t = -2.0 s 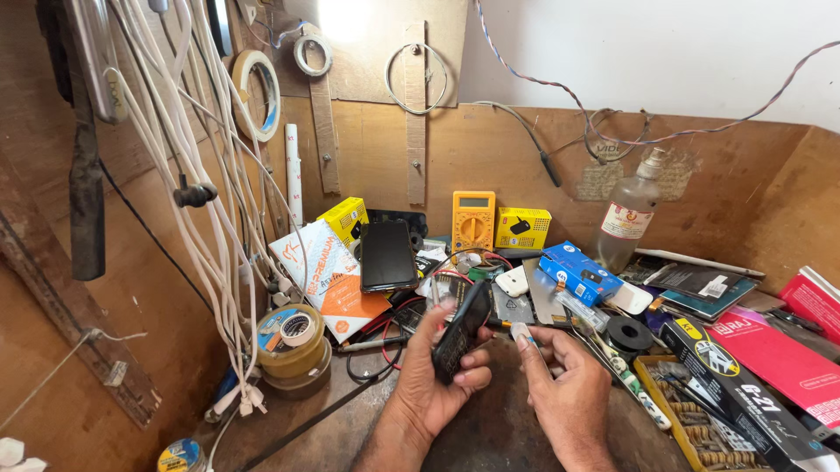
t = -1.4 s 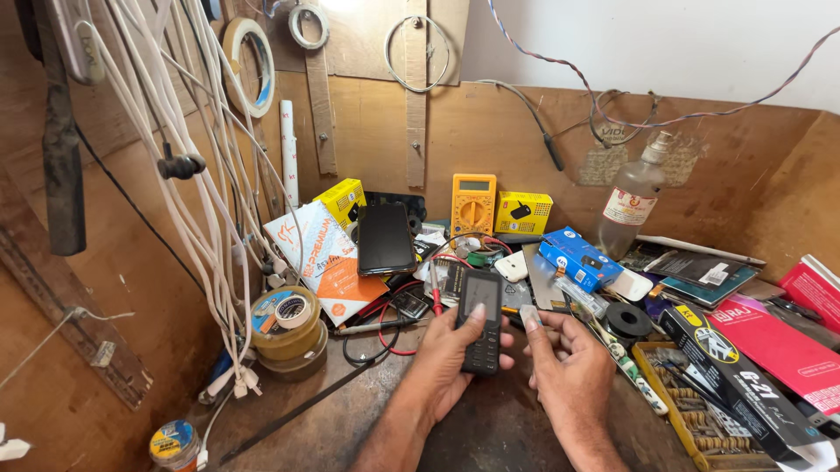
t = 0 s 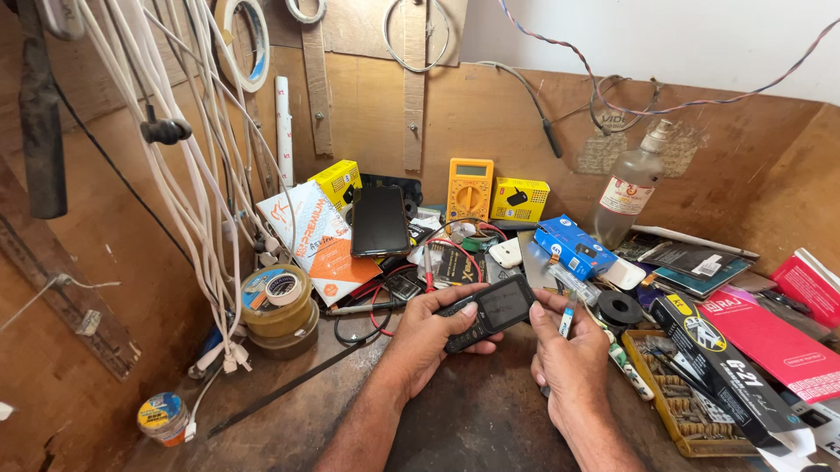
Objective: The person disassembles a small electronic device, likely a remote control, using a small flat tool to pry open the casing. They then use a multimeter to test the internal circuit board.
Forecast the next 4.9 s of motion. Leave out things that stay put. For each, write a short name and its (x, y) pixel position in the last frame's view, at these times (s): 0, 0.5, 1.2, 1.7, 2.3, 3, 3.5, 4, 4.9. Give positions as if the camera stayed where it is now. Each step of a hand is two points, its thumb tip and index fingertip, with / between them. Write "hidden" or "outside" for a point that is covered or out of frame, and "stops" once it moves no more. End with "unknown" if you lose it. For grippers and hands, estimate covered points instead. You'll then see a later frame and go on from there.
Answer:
black keypad mobile phone: (484, 313) (486, 315) (485, 315) (486, 316) (487, 316) (462, 313) (466, 315) (464, 313) (474, 315)
small flat pry tool with blue and white label: (566, 324) (566, 325) (566, 324) (566, 323) (567, 324) (547, 327) (533, 327) (521, 332) (530, 344)
right hand: (536, 308)/(535, 298) (535, 306)/(533, 297) (537, 307)/(535, 300) (539, 307)/(535, 300) (538, 307)/(536, 298) (564, 292)/(519, 294) (514, 312)/(518, 296) (498, 317)/(503, 300) (503, 315)/(504, 301)

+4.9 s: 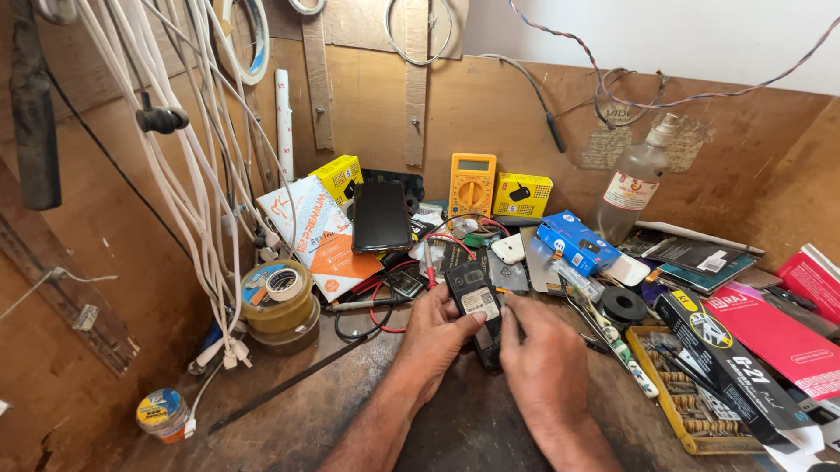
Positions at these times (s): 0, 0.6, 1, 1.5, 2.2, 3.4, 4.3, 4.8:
black keypad mobile phone: (479, 312) (487, 319) (476, 314) (475, 312) (486, 323) (487, 328) (486, 321) (484, 320)
left hand: (487, 315)/(485, 289) (485, 319)/(489, 293) (475, 310)/(475, 286) (475, 311)/(472, 282) (483, 329)/(464, 263) (482, 325)/(468, 272) stops
right hand: (508, 312)/(510, 298) (519, 318)/(516, 310) (510, 317)/(514, 302) (506, 325)/(511, 317) (511, 312)/(516, 298) (511, 311)/(508, 310) (511, 307)/(510, 300) (510, 308)/(514, 298)

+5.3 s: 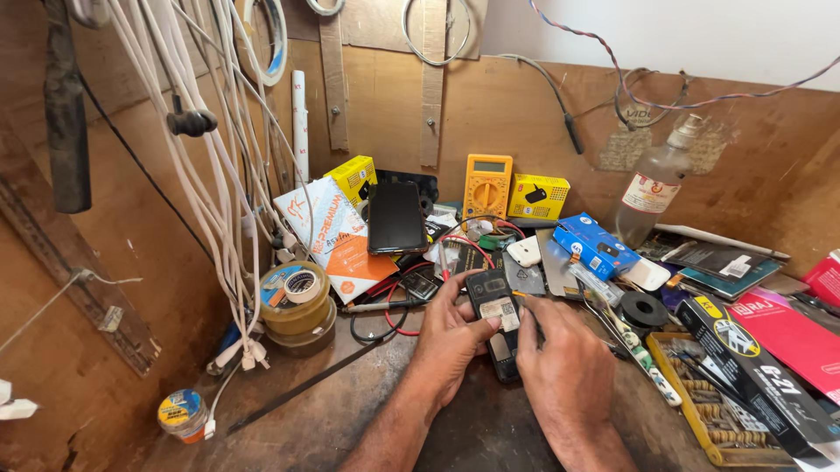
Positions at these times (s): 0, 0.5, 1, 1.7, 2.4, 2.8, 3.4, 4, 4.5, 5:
black keypad mobile phone: (500, 323) (504, 323) (494, 293) stops
small flat pry tool with blue and white label: (549, 346) (553, 346) (546, 306) (553, 329) (546, 330) (551, 353) (549, 330) (549, 341) (549, 349) (543, 327)
left hand: (498, 321)/(485, 274) (499, 320)/(489, 274) (489, 286)/(486, 261) (493, 287)/(482, 257) (494, 290)/(487, 259) (493, 290)/(485, 258) (489, 287)/(488, 266) stops
right hand: (525, 315)/(530, 303) (531, 310)/(530, 310) (538, 299)/(545, 291) (534, 313)/(540, 299) (533, 316)/(538, 305) (533, 316)/(533, 311) (532, 318)/(537, 303) (527, 320)/(532, 315) (530, 316)/(527, 313) (528, 314)/(533, 301)

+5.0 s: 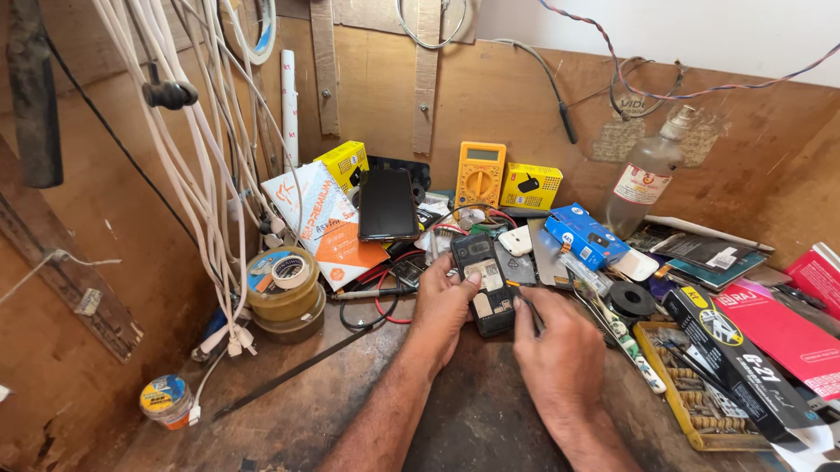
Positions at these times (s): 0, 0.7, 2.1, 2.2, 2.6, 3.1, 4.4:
black keypad mobile phone: (486, 285) (483, 285) (493, 298) (494, 298) (496, 300) (493, 300) (497, 307)
small flat pry tool with blue and white label: (534, 316) (541, 338) (555, 302) (560, 306) (563, 310) (551, 320) hidden
left hand: (478, 275)/(477, 254) (479, 276)/(476, 255) (491, 295)/(474, 251) (491, 294)/(478, 248) (492, 296)/(480, 250) stops
right hand: (520, 302)/(525, 289) (534, 293)/(533, 296) (535, 295)/(538, 269) (539, 296)/(542, 279) (544, 302)/(549, 277) (527, 305)/(530, 286) (528, 305)/(531, 294)

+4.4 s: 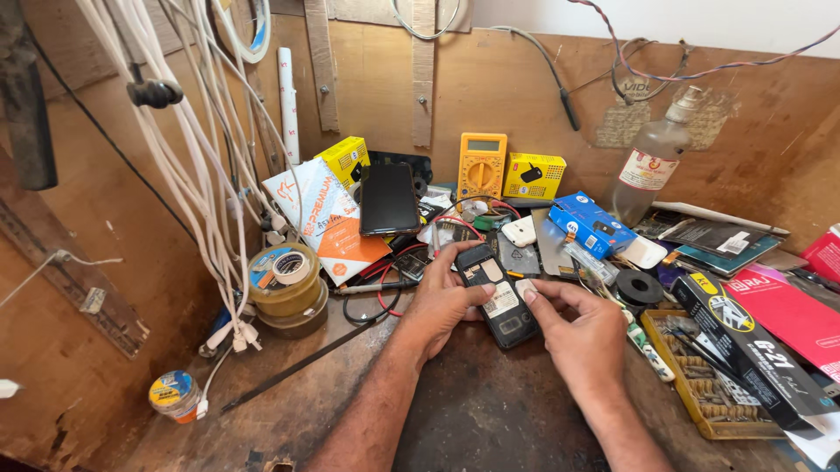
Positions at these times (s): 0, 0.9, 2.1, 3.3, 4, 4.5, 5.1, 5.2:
black keypad mobile phone: (497, 295) (493, 294) (477, 282) (483, 286) (512, 311) stops
small flat pry tool with blue and white label: hidden (548, 322) (540, 308) hidden (545, 289) (532, 292) (552, 319) (551, 319)
left hand: (492, 290)/(483, 246) (490, 288)/(481, 242) (471, 274)/(457, 232) (479, 277)/(469, 234) (501, 279)/(506, 255) stops

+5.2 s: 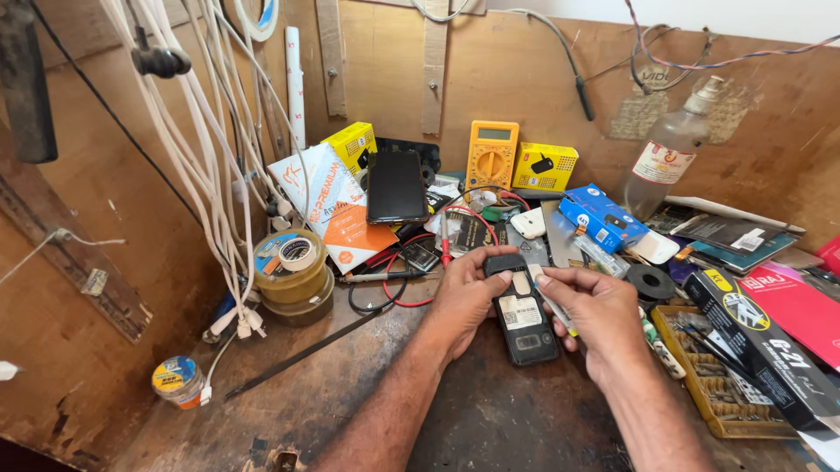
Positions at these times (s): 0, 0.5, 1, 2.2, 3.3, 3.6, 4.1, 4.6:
black keypad mobile phone: (521, 309) (520, 305) (505, 269) (470, 273) (467, 277) (463, 277) (475, 277) (489, 279)
small flat pry tool with blue and white label: (560, 313) (563, 302) (561, 289) (573, 288) (517, 308) (526, 327) (537, 300) (534, 303)
left hand: (512, 274)/(518, 250) (513, 281)/(511, 250) (511, 265)/(515, 244) (411, 216)/(463, 220) (412, 226)/(465, 226) (412, 227)/(464, 226) (426, 225)/(478, 226) (444, 230)/(482, 225)
right hand: (543, 283)/(540, 276) (559, 274)/(563, 268) (524, 282)/(527, 298) (597, 259)/(537, 274) (513, 295)/(514, 284) (512, 299)/(505, 296) (491, 304)/(520, 287) (483, 320)/(525, 291)

